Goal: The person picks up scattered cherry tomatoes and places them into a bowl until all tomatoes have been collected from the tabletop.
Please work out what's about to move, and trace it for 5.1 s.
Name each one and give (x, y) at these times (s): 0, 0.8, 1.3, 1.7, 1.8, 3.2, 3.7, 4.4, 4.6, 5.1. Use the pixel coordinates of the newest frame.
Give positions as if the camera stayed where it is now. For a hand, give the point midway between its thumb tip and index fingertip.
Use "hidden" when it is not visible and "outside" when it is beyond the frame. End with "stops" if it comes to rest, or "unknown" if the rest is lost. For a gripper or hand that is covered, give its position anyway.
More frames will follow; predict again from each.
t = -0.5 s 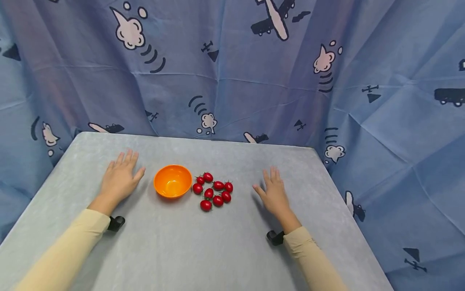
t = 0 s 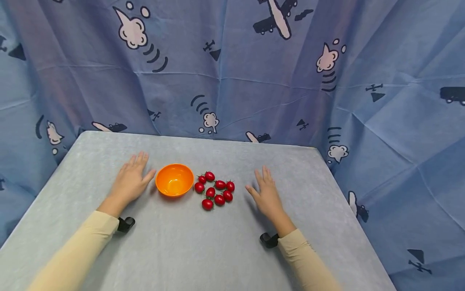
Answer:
left hand: (160, 162) (169, 165) (170, 164) (167, 165) (168, 166) (168, 169) stops

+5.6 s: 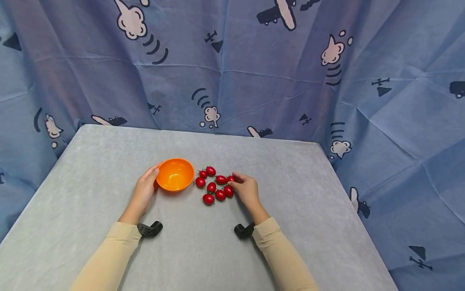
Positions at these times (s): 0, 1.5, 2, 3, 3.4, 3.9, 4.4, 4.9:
red cherry tomato: (232, 179) (231, 174) (227, 173) (215, 169) (208, 168) (199, 164) (184, 163) (178, 166)
right hand: (238, 177) (238, 173) (234, 170) (222, 167) (215, 166) (206, 162) (193, 161) (185, 163)

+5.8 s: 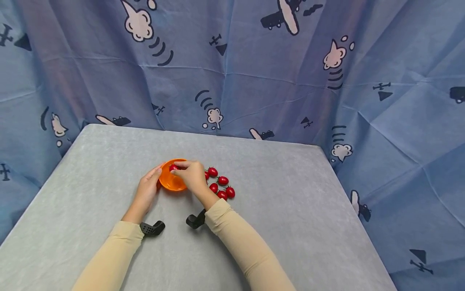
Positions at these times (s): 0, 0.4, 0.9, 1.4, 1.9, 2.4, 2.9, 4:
red cherry tomato: (174, 169) (172, 170) (171, 173) (169, 177) (169, 178) (173, 180) stops
right hand: (181, 167) (179, 169) (177, 172) (176, 176) (176, 177) (176, 178) (183, 171) (230, 173)

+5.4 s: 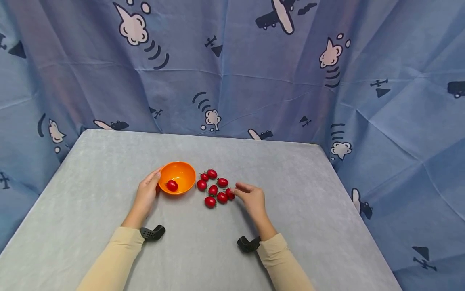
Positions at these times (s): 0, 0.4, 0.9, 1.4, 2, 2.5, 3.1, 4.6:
red cherry tomato: (230, 194) (230, 194) (229, 193) (230, 193) (230, 193) (230, 188) (221, 183) (201, 174)
right hand: (242, 186) (239, 187) (237, 189) (236, 190) (237, 190) (236, 185) (228, 181) (208, 171)

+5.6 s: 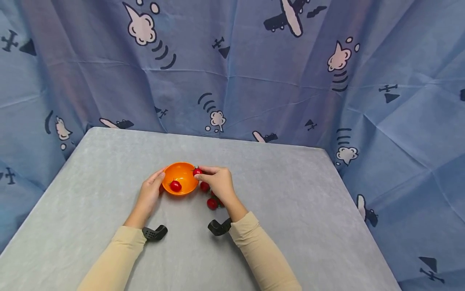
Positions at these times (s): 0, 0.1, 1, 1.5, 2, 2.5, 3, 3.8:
red cherry tomato: (198, 173) (196, 174) (190, 172) (185, 172) (181, 172) (177, 172) (175, 173) (174, 174)
right hand: (204, 171) (203, 171) (196, 170) (192, 170) (189, 170) (185, 170) (183, 171) (181, 172)

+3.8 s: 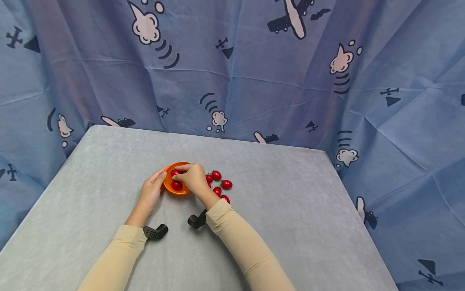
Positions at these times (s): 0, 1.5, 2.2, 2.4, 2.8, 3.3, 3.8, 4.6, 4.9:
right hand: (182, 172) (188, 171) (211, 166) (218, 167) (229, 170) (234, 172) (236, 178) (233, 182) (233, 182)

